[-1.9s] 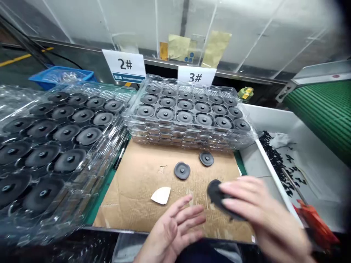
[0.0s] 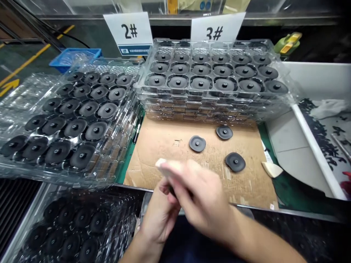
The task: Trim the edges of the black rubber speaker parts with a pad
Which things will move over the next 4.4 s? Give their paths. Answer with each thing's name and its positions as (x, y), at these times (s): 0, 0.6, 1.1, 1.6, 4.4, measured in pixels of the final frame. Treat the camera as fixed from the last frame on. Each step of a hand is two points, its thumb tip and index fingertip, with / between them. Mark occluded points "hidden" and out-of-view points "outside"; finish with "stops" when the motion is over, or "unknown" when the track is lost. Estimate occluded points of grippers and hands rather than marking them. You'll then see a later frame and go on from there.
black rubber speaker part: (173, 190) (190, 189) (201, 234) (188, 207) hidden
cream wedge-shaped pad: (165, 167) (204, 188) (182, 219) (187, 172) (168, 191)
left hand: (173, 188)/(176, 167) (183, 201)/(182, 169) (182, 191)/(211, 213) (179, 202)/(196, 188) unknown
right hand: (181, 190)/(166, 177) (215, 195)/(199, 184) (200, 228)/(184, 231) (193, 177)/(187, 166) (194, 188)/(171, 184)

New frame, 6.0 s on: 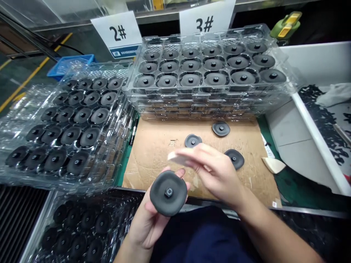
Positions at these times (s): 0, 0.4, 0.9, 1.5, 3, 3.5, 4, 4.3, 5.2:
black rubber speaker part: (168, 193) (166, 198) (170, 201) (164, 188) (169, 197) (170, 199) (168, 194) (159, 190) (160, 185)
cream wedge-shaped pad: (179, 159) (193, 166) (160, 190) (182, 177) hidden (155, 182) (143, 179) (174, 173) (173, 185)
left hand: (153, 201)/(168, 171) (147, 205)/(165, 175) (161, 201)/(167, 173) (147, 201)/(160, 170) (151, 201)/(170, 173) (164, 198)/(173, 177) (154, 199)/(167, 175) (142, 199)/(159, 170) (148, 189)/(158, 169)
right hand: (191, 164)/(173, 157) (198, 173)/(189, 160) (180, 195)/(154, 192) (192, 176)/(183, 171) (195, 178)/(184, 175) (175, 191)/(157, 189) (174, 181)/(157, 179) (186, 173)/(177, 167) (193, 187)/(181, 178)

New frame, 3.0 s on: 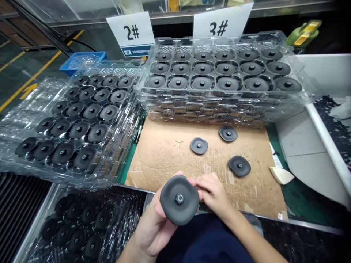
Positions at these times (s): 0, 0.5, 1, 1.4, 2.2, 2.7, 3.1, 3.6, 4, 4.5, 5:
black rubber speaker part: (179, 199) (179, 201) (178, 195) (169, 191) (170, 186) (174, 191) (181, 192) (170, 196) (166, 195) (159, 194) (169, 189)
cream wedge-shaped pad: hidden (173, 181) (170, 176) (187, 173) (195, 186) (203, 191) (202, 180) (165, 210) (169, 169) (177, 169) (177, 169)
left hand: (162, 202)/(179, 174) (173, 200)/(182, 178) (165, 200)/(175, 177) (152, 199)/(167, 170) (157, 189)/(166, 169) (157, 198)/(169, 171) (173, 197)/(178, 175) (166, 208)/(170, 175) (151, 204)/(167, 176) (136, 195)/(160, 175) (175, 206)/(133, 168)
right hand: (201, 181)/(191, 178) (187, 194)/(167, 190) (186, 184)/(168, 180) (193, 175)/(184, 168) (203, 191)/(191, 181) (201, 188)/(195, 179) (203, 194)/(195, 175) (183, 223)/(164, 209) (182, 172)/(164, 170) (188, 178)/(176, 171) (194, 182)/(184, 179)

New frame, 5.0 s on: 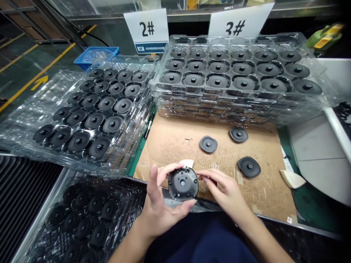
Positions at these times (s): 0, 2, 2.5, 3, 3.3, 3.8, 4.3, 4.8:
black rubber speaker part: (183, 183) (284, 43) stops
black rubber speaker part: hidden hidden outside outside outside outside (216, 176) (201, 190)
left hand: (188, 200)/(152, 159) (291, 30)/(287, 28) unknown

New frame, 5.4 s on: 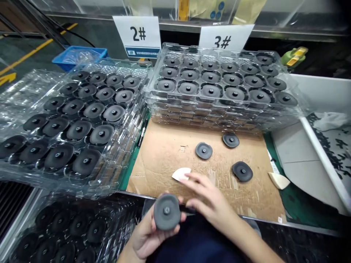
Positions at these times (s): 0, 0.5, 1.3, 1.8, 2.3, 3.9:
cream wedge-shaped pad: (182, 175) (177, 172) (194, 206) (262, 212) (245, 238) (192, 206)
black rubber speaker part: (167, 212) (148, 187) (188, 189) (218, 203) hidden (191, 194)
left hand: (156, 223)/(169, 195) (129, 193)/(139, 175) (196, 205)/(191, 175) (232, 223)/(220, 181) unknown
right hand: (187, 203)/(179, 182) (179, 177)/(174, 170) (207, 209)/(191, 195) (265, 223)/(245, 207) (263, 222)/(245, 224) (214, 224)/(195, 204)

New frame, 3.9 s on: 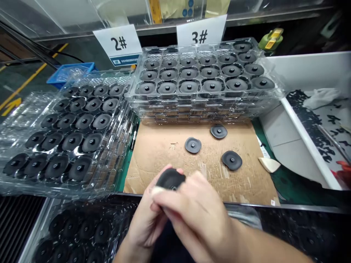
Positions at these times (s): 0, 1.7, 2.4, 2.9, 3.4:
cream wedge-shaped pad: (157, 193) (166, 192) (159, 202) (187, 176) (189, 181)
black rubber speaker part: (172, 186) (185, 204) (159, 183) (179, 194) hidden
left hand: (167, 196)/(171, 169) (173, 195)/(185, 178) (158, 192)/(160, 169) (170, 208)/(172, 172) unknown
right hand: (178, 207)/(160, 192) (193, 187)/(173, 188) (169, 207)/(151, 192) (202, 202)/(185, 187) (201, 188)/(185, 186)

